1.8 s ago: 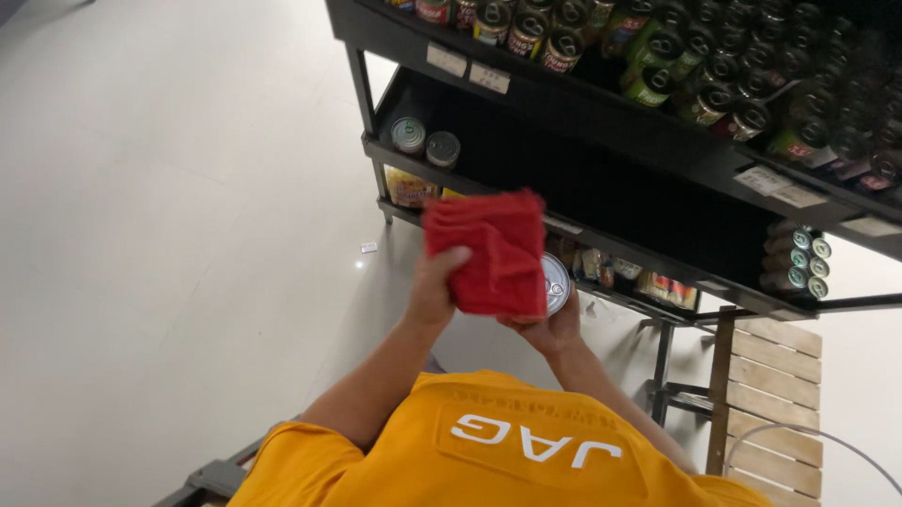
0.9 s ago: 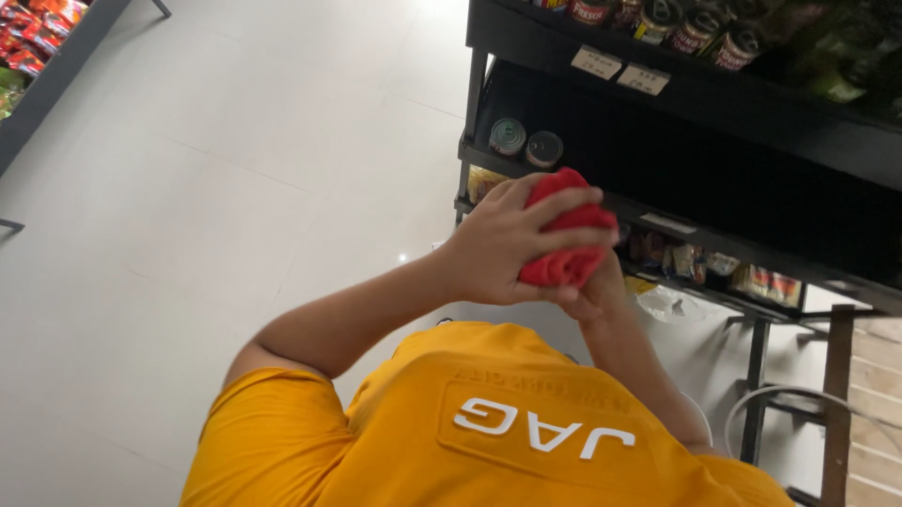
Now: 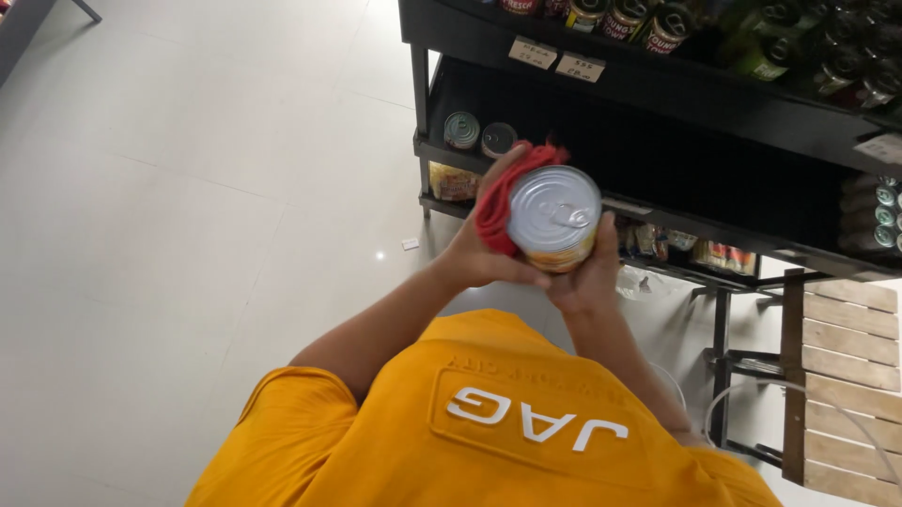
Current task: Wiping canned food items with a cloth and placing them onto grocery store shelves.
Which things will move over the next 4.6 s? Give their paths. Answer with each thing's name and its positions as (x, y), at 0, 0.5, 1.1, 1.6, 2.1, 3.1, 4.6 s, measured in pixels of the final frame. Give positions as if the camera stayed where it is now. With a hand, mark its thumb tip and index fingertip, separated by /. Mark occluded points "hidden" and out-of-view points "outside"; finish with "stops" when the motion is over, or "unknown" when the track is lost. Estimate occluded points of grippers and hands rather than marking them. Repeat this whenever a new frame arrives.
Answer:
red cloth: (502, 200) (474, 207) (444, 208) (393, 238) (434, 201) (479, 191) (802, 319)
yellow-label can with silver pull-tab lid: (554, 213) (527, 219) (487, 223) (450, 235) hidden hidden hidden
yellow-label can with silver pull-tab lid: (560, 262) (543, 265) (522, 272) (484, 286) (478, 269) (497, 273) (718, 375)
left hand: (548, 292)/(522, 144) (530, 287)/(502, 164) (488, 269)/(476, 174) (441, 293)/(424, 198) (480, 225)/(472, 174) (511, 174)/(463, 185) (836, 349)/(805, 281)
right hand: (616, 218)/(567, 201) (588, 200)/(540, 201) (533, 224)/(516, 222) (477, 235)/(466, 233) (467, 215)/(462, 196) (502, 242)/(495, 217) (789, 349)/(759, 317)

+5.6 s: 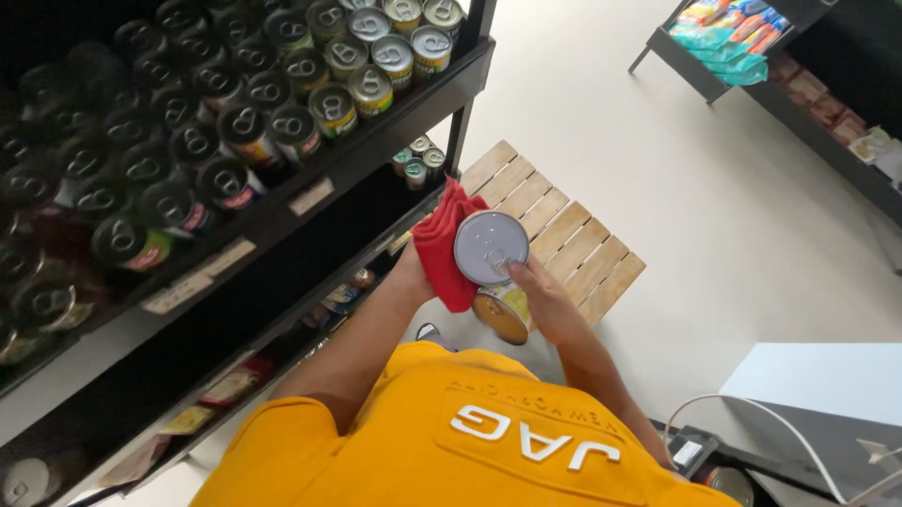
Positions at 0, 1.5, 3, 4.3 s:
red cloth: (443, 246) (456, 221) (528, 215) (837, 170)
yellow-label can with silver pull-tab lid: (490, 249) (438, 176) (401, 200) (401, 200)
yellow-label can with silver pull-tab lid: (503, 311) (489, 198) (589, 224) (748, 199)
left hand: (436, 197)/(470, 200) (434, 174)/(424, 177) (504, 185)/(516, 182) (832, 220)/(865, 170)
right hand: (507, 267)/(500, 238) (460, 176)/(452, 176) (621, 208)/(602, 197) (742, 210)/(712, 194)

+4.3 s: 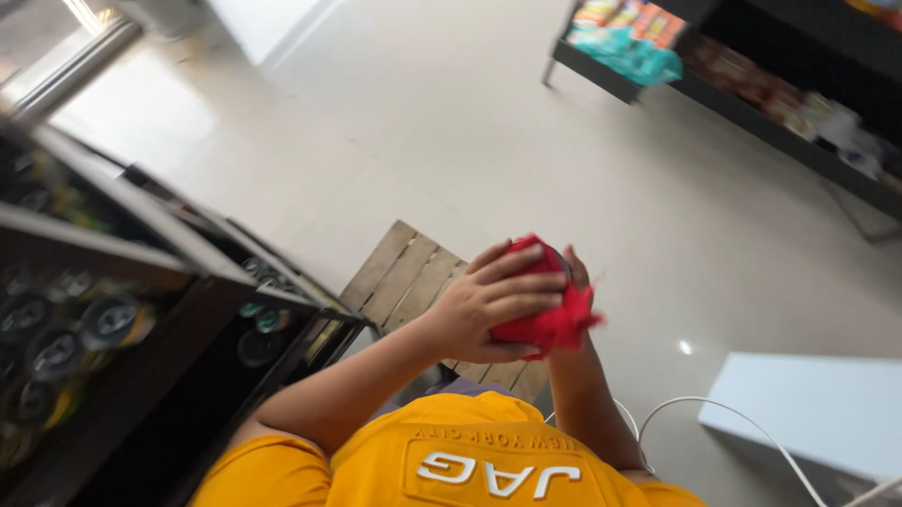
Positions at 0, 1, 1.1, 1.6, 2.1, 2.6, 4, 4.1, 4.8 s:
red cloth: (543, 299) (375, 268) (346, 296) (129, 462) outside outside (231, 368) (240, 359) (225, 370)
yellow-label can with silver pull-tab lid: (561, 268) hidden hidden (271, 388) (190, 476) outside (249, 372) (258, 357) (252, 291)
left hand: (544, 356)/(565, 300) (394, 298)/(363, 237) (369, 331)/(341, 265) (158, 472)/(96, 433) outside outside (205, 363)/(241, 339) (216, 354)/(250, 334) (219, 331)/(230, 344)
right hand: (553, 283)/(530, 264) (378, 273)/(361, 241) (365, 279)/(346, 245) (233, 404)/(206, 364) outside/(108, 490) outside (251, 431)/(205, 347) (258, 414)/(213, 332) (269, 323)/(224, 270)

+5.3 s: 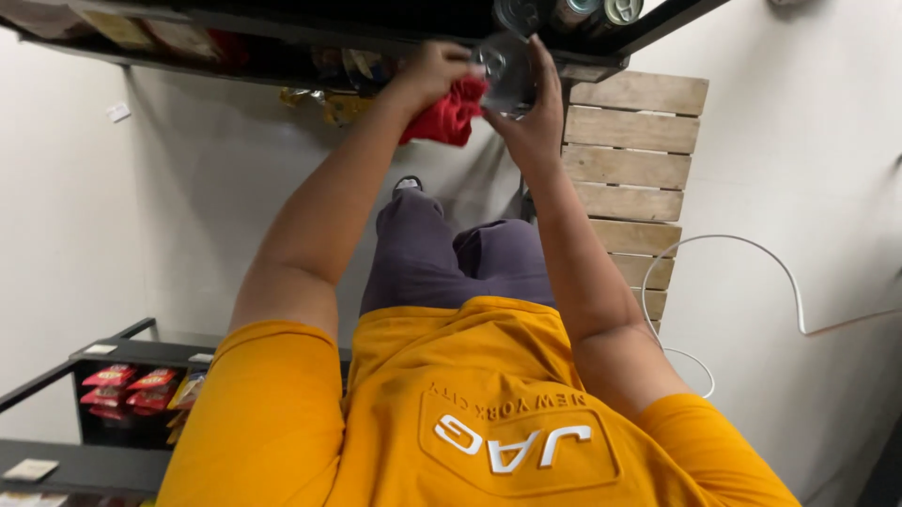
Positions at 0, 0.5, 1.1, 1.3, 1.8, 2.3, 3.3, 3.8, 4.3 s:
red cloth: (445, 115) (496, 61) (495, 158) (484, 203) (290, 247) (34, 273) outside outside outside
yellow-label can with silver pull-tab lid: (505, 73) (525, 11) (508, 47) stops
left hand: (478, 72)/(468, 55) (509, 4)/(489, 18) (501, 104)/(502, 108) (462, 142)/(470, 158) (265, 278)/(253, 201) outside outside outside outside
right hand: (480, 108)/(535, 42) (527, 146)/(534, 127) (502, 172)/(543, 121) (483, 199)/(497, 162) (277, 243)/(301, 199) (33, 256)/(47, 199) outside outside outside

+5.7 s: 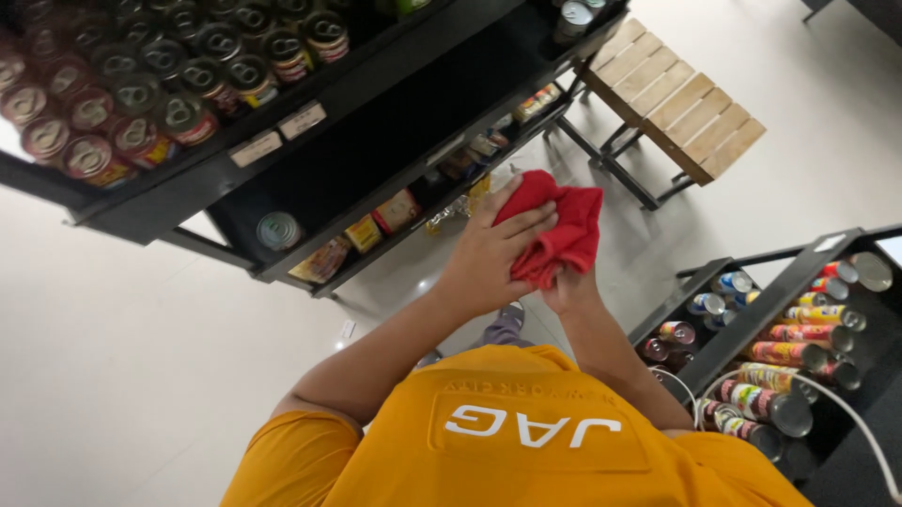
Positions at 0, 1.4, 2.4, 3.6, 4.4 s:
red cloth: (555, 228) (713, 48) (614, 31) outside (538, 46)
Century tuna can with bright lid: hidden (782, 65) outside outside outside
tuna can with grey pull-tab lid: hidden hidden (663, 48) outside (535, 9)
left hand: (559, 276)/(560, 214) (735, 142)/(712, 62) (660, 101)/(630, 54) outside outside/(517, 23)
right hand: (559, 218)/(545, 232) (702, 173)/(731, 102) (768, 81)/(703, 31) outside outside

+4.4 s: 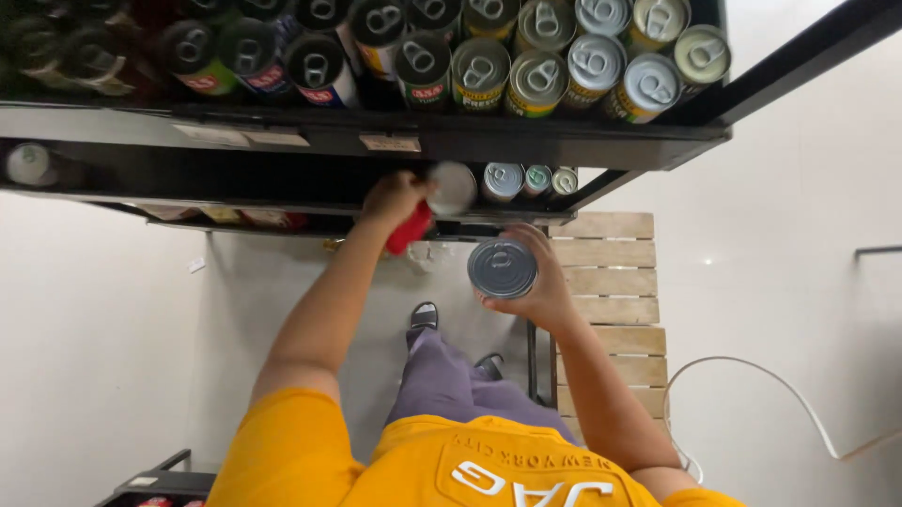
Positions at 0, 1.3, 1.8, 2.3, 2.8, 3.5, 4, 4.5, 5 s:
red cloth: (410, 228) (506, 260) (778, 441) outside (764, 465) (567, 347) (547, 383) (475, 356) (394, 250)
Century tuna can with bright lid: (502, 269) (584, 310) (633, 338) (693, 371) (764, 410) (624, 357) (587, 419) (509, 356) (427, 248)
tuna can with grey pull-tab lid: (450, 187) (442, 210) stops
left hand: (442, 189)/(420, 187) (503, 270)/(514, 240) outside/(841, 469) outside (777, 480)/(810, 415) (599, 349)/(580, 335) (582, 405)/(568, 389) (490, 353)/(492, 334) (403, 247)/(404, 235)
right hand: (480, 310)/(503, 237) (577, 337)/(612, 278) (683, 403)/(723, 356) (803, 456)/(831, 398) (750, 423)/(764, 352) (644, 366)/(658, 319) (591, 382)/(567, 368) outside outside

